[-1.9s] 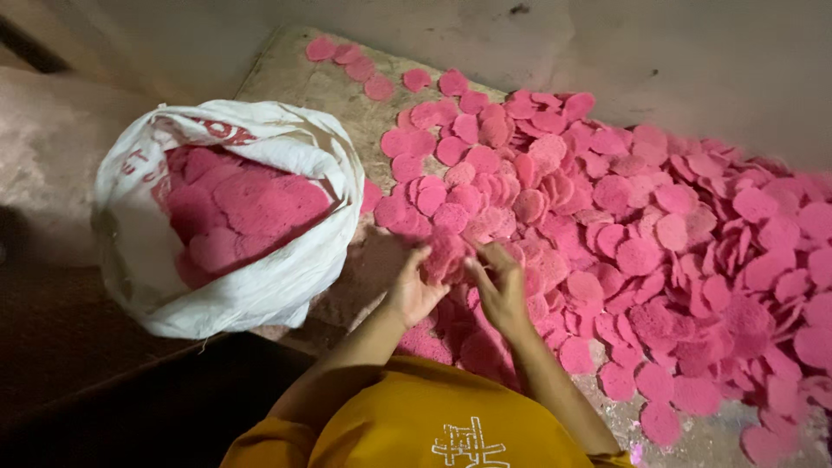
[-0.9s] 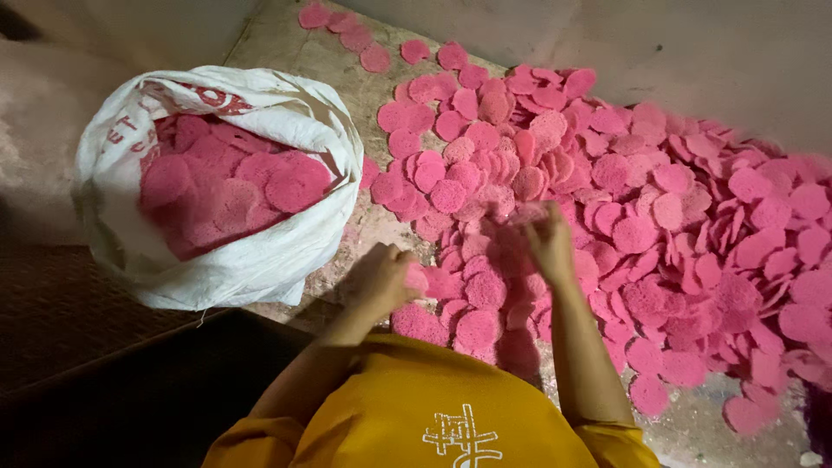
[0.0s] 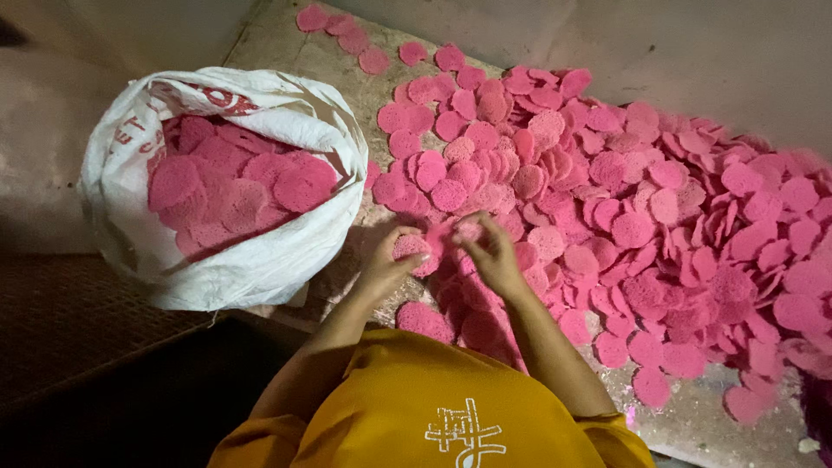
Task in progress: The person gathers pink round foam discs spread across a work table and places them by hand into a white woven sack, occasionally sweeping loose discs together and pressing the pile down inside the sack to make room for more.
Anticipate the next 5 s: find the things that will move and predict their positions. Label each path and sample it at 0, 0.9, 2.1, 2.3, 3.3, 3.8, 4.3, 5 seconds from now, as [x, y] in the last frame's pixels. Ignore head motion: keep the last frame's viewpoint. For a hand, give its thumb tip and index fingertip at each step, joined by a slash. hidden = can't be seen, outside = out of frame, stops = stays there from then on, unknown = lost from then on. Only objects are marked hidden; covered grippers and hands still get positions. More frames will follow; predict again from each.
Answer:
handful of pink foam discs: [415, 252] [142, 231] hidden hidden hidden hidden hidden hidden
handful of pink foam discs: hidden hidden hidden hidden [411, 266] [388, 244] [161, 219] hidden
left hand: [430, 253]/[423, 236] [184, 241]/[141, 201] [144, 351]/[119, 338] [362, 319]/[370, 292] [398, 262]/[410, 247] [372, 234]/[383, 224] [223, 223]/[195, 190] [438, 274]/[438, 242]
right hand: [461, 237]/[457, 224] [436, 234]/[437, 209] [435, 243]/[455, 190] [440, 289]/[473, 240] [442, 234]/[452, 223] [457, 232]/[460, 224] [500, 246]/[551, 222] [534, 237]/[533, 231]

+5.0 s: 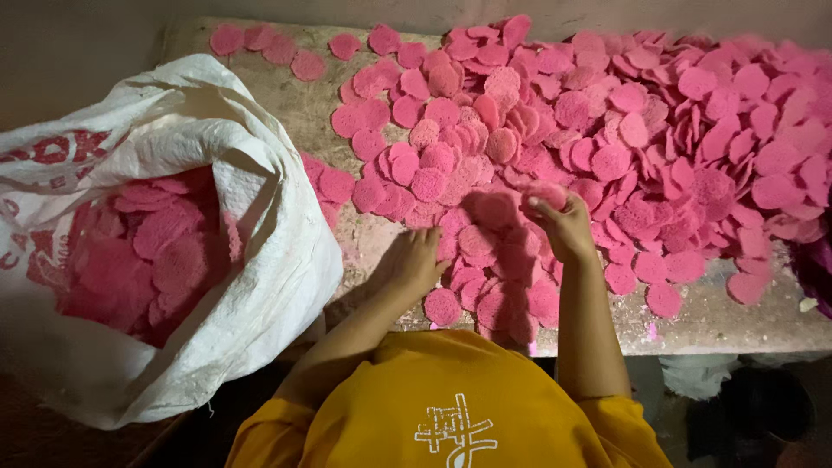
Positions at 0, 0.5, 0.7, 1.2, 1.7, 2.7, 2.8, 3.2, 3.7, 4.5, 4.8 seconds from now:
handful of pink foam discs: hidden [412, 230] [409, 225] [207, 280] hidden hidden hidden hidden hidden hidden hidden
handful of pink foam discs: hidden hidden hidden hidden [467, 213] [404, 234] [393, 234] [168, 238] hidden hidden hidden
handful of pink foam discs: hidden hidden hidden hidden hidden hidden hidden hidden [417, 210] [209, 291] [157, 241]
left hand: [450, 259]/[440, 229] [414, 234]/[402, 211] [420, 233]/[398, 204] [265, 266]/[214, 254] [430, 255]/[414, 214] [409, 243]/[407, 233] [400, 252]/[396, 225] [228, 263]/[111, 232] [384, 202]/[397, 192] [201, 311]/[182, 280] [373, 267]/[367, 236]
right hand: [531, 198]/[528, 191] [482, 214]/[491, 192] [476, 208]/[489, 174] [462, 274]/[453, 221] [488, 216]/[488, 211] [433, 237]/[429, 229] [436, 195]/[432, 173] [421, 174]/[434, 138] [412, 236]/[426, 182] [453, 195]/[463, 194] [417, 200]/[424, 169]

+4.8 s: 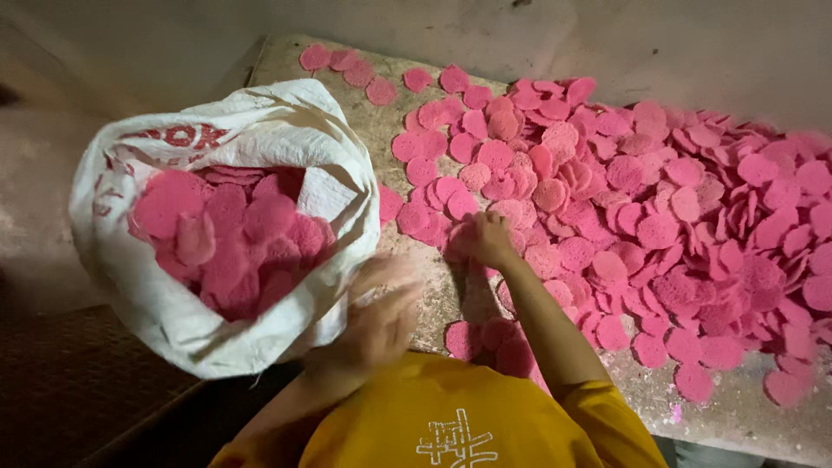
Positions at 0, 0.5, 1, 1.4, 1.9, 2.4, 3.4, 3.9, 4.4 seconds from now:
handful of pink foam discs: hidden [445, 234] [450, 246] [256, 256] [242, 254] [242, 254] hidden hidden hidden
handful of pink foam discs: hidden hidden hidden hidden [507, 244] [449, 237] [357, 255] [221, 265] [221, 265]
left hand: [413, 302]/[414, 271] [416, 243]/[435, 213] [456, 249]/[441, 225] [299, 267]/[232, 245] [479, 277]/[458, 245] [452, 243]/[444, 222] [359, 290]/[336, 266] [455, 233]/[459, 195] [445, 201]/[459, 176]
right hand: [456, 238]/[469, 210] [452, 255]/[464, 226] [476, 239]/[458, 228] [528, 244]/[544, 216] [515, 246]/[517, 236] [489, 228]/[499, 226] [523, 231]/[538, 202] [512, 287]/[520, 263] [516, 302]/[521, 270]

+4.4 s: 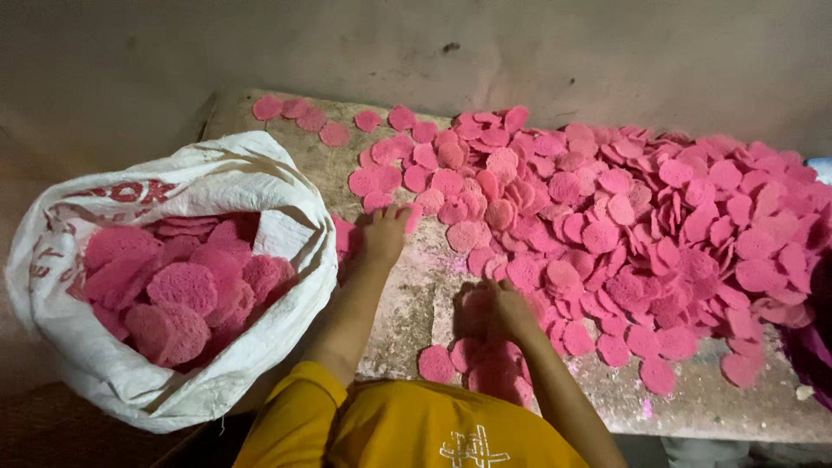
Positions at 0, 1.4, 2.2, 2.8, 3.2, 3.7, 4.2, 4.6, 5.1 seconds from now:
handful of pink foam discs: hidden [490, 225] [431, 291] [433, 283] [434, 282] [455, 279] [450, 283] [404, 268] [194, 298]
left hand: [401, 226]/[411, 202] [426, 306]/[422, 264] [402, 262]/[400, 252] [414, 282]/[399, 257] [410, 279]/[398, 244] [417, 309]/[408, 309] [419, 324]/[405, 298] [371, 319]/[354, 295] [273, 332]/[262, 305]
right hand: [481, 315]/[482, 284] [495, 227]/[507, 207] [458, 275]/[437, 270] [447, 285]/[447, 260] [458, 283]/[453, 266] [461, 277]/[453, 268] [464, 282]/[451, 275] [418, 261]/[402, 238] [308, 227]/[312, 185]

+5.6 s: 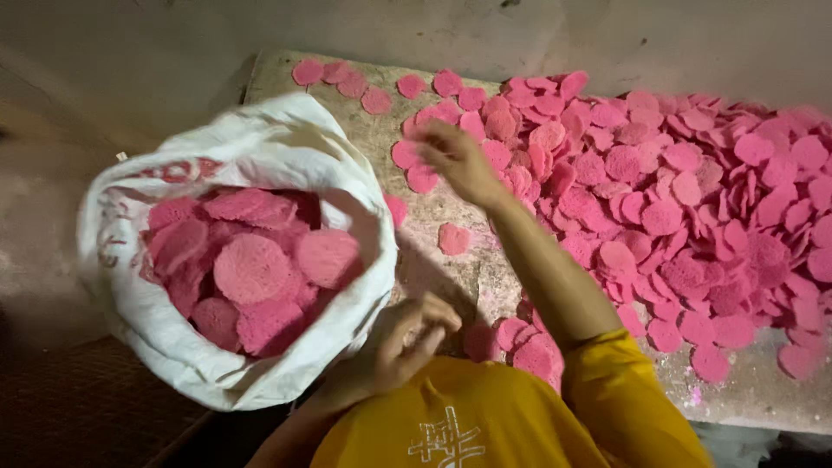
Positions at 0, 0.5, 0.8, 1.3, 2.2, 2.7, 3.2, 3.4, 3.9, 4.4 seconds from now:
handful of pink foam discs: hidden hidden hidden hidden hidden hidden [570, 263] [551, 279] [545, 262] [458, 309]
left hand: [437, 333]/[447, 323] [460, 258]/[462, 228] [449, 235]/[448, 230] [453, 255]/[442, 240] [502, 375]/[532, 338] [516, 338]/[518, 281] [477, 287]/[472, 271] [472, 312]/[469, 304] [473, 312]/[471, 292] [461, 338]/[442, 296]
right hand: [416, 144]/[406, 136] [504, 193]/[506, 185] [512, 224]/[510, 206] [504, 256]/[502, 248] [814, 388]/[810, 389] [544, 322]/[562, 288] [578, 265]/[573, 256] [551, 284]/[552, 266] [561, 258]/[547, 253] [517, 262]/[544, 222]

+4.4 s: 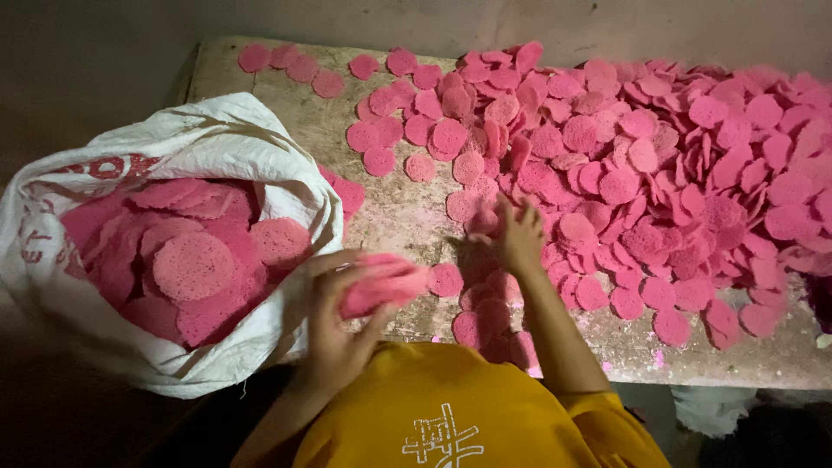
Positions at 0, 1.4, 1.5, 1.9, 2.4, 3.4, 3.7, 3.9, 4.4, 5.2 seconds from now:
handful of pink foam discs: hidden [422, 249] [416, 247] [411, 235] [195, 185] hidden hidden hidden hidden hidden
handful of pink foam discs: hidden hidden hidden hidden hidden [476, 302] [476, 302] [488, 304] [473, 275] [438, 225]
left hand: [389, 312]/[365, 272] [417, 252]/[421, 239] [409, 251]/[409, 237] [401, 241]/[378, 226] [193, 291]/[67, 255] [273, 330]/[265, 279] [459, 335]/[468, 295] [476, 345]/[474, 279] [457, 288]/[451, 252] [427, 231]/[403, 202]
right hand: [470, 236]/[495, 195] [470, 243]/[473, 215] [478, 238]/[475, 218] [442, 243]/[447, 218] [230, 196]/[226, 130] [413, 212]/[412, 160] [510, 340]/[520, 277] [496, 325]/[505, 279] [492, 280]/[496, 249] [470, 224]/[448, 217]

